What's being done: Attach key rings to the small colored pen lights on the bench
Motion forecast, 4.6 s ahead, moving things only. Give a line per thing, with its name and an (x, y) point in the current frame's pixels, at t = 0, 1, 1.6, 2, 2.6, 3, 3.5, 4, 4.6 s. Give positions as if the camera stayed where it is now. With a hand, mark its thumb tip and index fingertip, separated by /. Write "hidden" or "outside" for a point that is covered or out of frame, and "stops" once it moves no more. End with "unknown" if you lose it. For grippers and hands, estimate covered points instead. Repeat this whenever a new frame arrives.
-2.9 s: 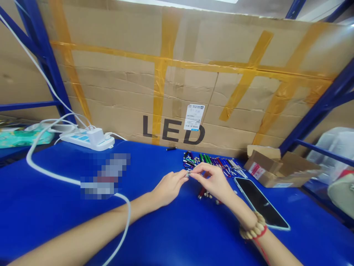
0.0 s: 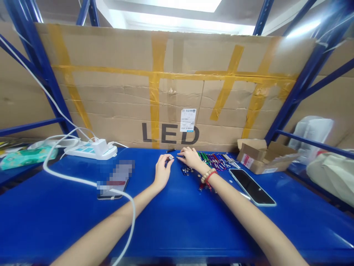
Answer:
green pen light: (167, 161) (173, 166) (173, 165) (168, 163) (171, 164) (175, 170) (176, 170) (179, 173) (174, 169)
left hand: (172, 159)/(174, 159) (180, 164)/(182, 163) (179, 164)/(182, 162) (175, 160)/(175, 161) (178, 162)/(177, 163) (184, 168)/(184, 169) (183, 169)/(183, 168) (186, 173)/(187, 171) (180, 167)/(179, 167)
right hand: (179, 157)/(178, 156) (181, 159)/(179, 160) (181, 162)/(176, 154) (194, 155)/(192, 155) (193, 172)/(192, 171) (195, 173)/(193, 175) (193, 175)/(187, 170) (189, 172)/(183, 167) (191, 171)/(190, 170)

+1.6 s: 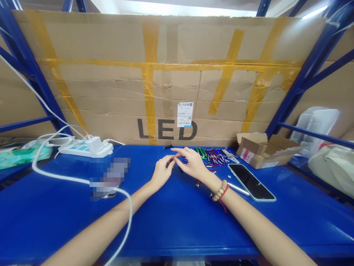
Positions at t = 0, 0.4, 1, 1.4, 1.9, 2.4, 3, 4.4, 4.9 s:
green pen light: (169, 162) (164, 159) (167, 161) (171, 167) (172, 166) (175, 170) (170, 165) (174, 168) (173, 170)
left hand: (175, 160)/(178, 159) (171, 156)/(171, 158) (174, 158)/(173, 159) (180, 164)/(180, 166) (179, 165)/(179, 164) (183, 169)/(184, 168) (177, 163)/(176, 164) (181, 166)/(179, 166) (180, 167)/(178, 168)
right hand: (177, 158)/(171, 150) (191, 151)/(189, 151) (190, 168)/(189, 167) (192, 169)/(191, 171) (190, 171)/(184, 166) (184, 168)/(179, 164) (188, 167)/(187, 166) (198, 155)/(195, 152) (188, 163)/(189, 156)

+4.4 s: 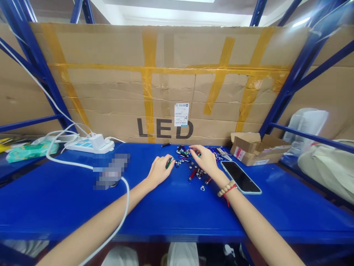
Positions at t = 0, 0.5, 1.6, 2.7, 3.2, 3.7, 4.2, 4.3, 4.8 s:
green pen light: (169, 163) (168, 164) (169, 165) (168, 160) (169, 159) (173, 162) (174, 162) (173, 162) (175, 166)
small silver key ring: hidden hidden hidden hidden (190, 166) (178, 159) (177, 161) (177, 161) (178, 165)
left hand: (175, 161)/(173, 161) (175, 161)/(173, 163) (175, 161)/(173, 163) (172, 158)/(172, 159) (171, 159)/(173, 158) (176, 162)/(180, 160) (175, 163)/(180, 162) (176, 164)/(180, 162) (176, 168)/(179, 166)
right hand: (191, 151)/(189, 149) (183, 159)/(184, 153) (191, 159)/(191, 161) (194, 159)/(195, 161) (190, 167)/(191, 167) (179, 158)/(178, 158) (177, 160)/(177, 161) (177, 160)/(177, 162) (178, 165)/(181, 170)

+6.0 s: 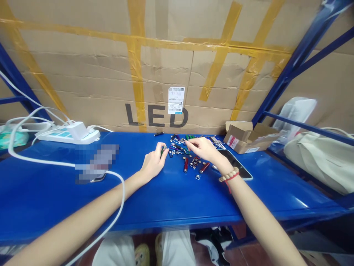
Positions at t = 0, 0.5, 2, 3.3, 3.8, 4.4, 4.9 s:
green pen light: (163, 151) (165, 153) (167, 153) (168, 154) (171, 153) stops
small silver key ring: hidden hidden hidden (188, 141) (176, 151) stops
left hand: (167, 149)/(166, 148) (169, 151)/(168, 151) (171, 153)/(169, 152) (172, 154)/(170, 152) (173, 155)/(175, 151) stops
right hand: (186, 143)/(192, 152) (193, 160)/(195, 159) (190, 154)/(191, 151) (190, 142)/(186, 140) (180, 150)/(176, 142) (176, 152)/(175, 149) (176, 151)/(176, 150)

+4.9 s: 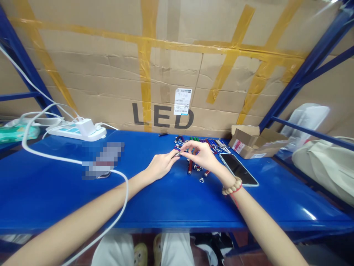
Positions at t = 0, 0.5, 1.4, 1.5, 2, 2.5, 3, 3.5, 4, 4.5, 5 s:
green pen light: (176, 154) (177, 155) (175, 154) (175, 154) (176, 155) (177, 157) (176, 161) (175, 162) (165, 152) (166, 153) (167, 155)
small silver key ring: (180, 153) (180, 153) (179, 153) (179, 153) (180, 152) (181, 157) (179, 161) (180, 161) (195, 150) hidden hidden
left hand: (178, 157)/(179, 153) (177, 157)/(180, 153) (177, 155)/(179, 155) (178, 156)/(180, 154) (178, 156)/(180, 155) (178, 159)/(181, 156) (177, 163)/(178, 163) (178, 164)/(179, 166) (171, 149)/(170, 149) (171, 149)/(171, 152) (173, 151)/(173, 153)
right hand: (181, 152)/(181, 151) (181, 154)/(181, 152) (180, 154)/(180, 153) (181, 154)/(179, 153) (182, 154)/(178, 148) (181, 156)/(183, 157) (179, 161)/(183, 168) (177, 160)/(183, 170) (196, 149)/(201, 159) (181, 155)/(179, 152) (186, 155)/(181, 151)

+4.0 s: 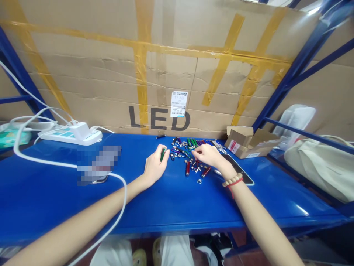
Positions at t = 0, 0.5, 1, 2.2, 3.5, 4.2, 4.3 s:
green pen light: (163, 154) (164, 155) (165, 157) (169, 159) (170, 158) (175, 164) (175, 164)
small silver key ring: hidden hidden hidden (184, 152) (176, 153) (179, 163) (179, 164)
left hand: (169, 152)/(168, 152) (169, 151)/(169, 154) (171, 153)/(171, 156) (175, 158)/(175, 159) (175, 157)/(178, 156) (177, 164)/(179, 165) (176, 166)/(179, 167)
right hand: (193, 151)/(198, 160) (179, 157)/(177, 154) (183, 156)/(179, 153) (186, 155)/(182, 151) (176, 153)/(177, 155) (179, 162)/(182, 165) (179, 164)/(183, 170)

